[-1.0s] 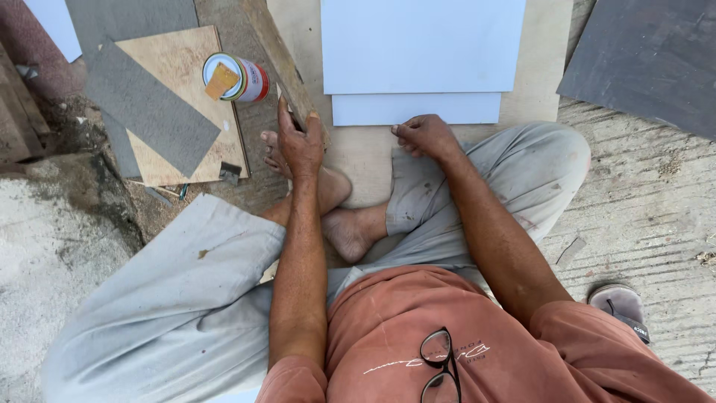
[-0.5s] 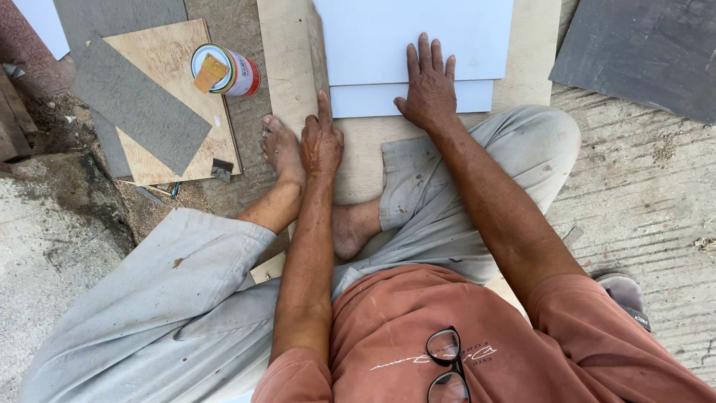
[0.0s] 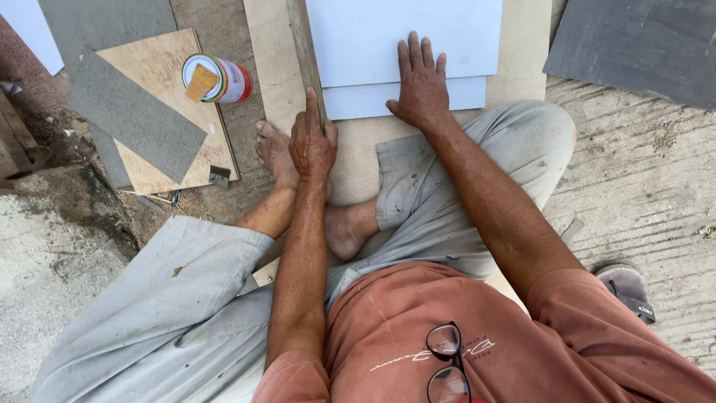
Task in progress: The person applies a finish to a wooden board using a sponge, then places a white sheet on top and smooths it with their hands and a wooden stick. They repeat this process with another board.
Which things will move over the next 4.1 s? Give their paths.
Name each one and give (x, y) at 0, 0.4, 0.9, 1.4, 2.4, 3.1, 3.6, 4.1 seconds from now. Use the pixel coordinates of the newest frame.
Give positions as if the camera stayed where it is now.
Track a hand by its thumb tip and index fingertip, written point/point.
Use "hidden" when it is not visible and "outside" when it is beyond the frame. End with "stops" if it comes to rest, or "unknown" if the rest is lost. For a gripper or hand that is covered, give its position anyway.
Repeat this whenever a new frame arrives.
wooden stick: (305, 62) (333, 70) (328, 68) (345, 57) (455, 69) (465, 70) (370, 74) (326, 83)
left hand: (328, 123)/(306, 87) (336, 129)/(321, 86) (342, 125)/(316, 88) (350, 131)/(338, 94) (408, 135)/(427, 96) (412, 129)/(435, 95) (364, 143)/(359, 101) (333, 140)/(312, 98)
right hand: (387, 104)/(401, 37) (390, 104)/(402, 37) (461, 54)/outside (458, 48)/outside unknown

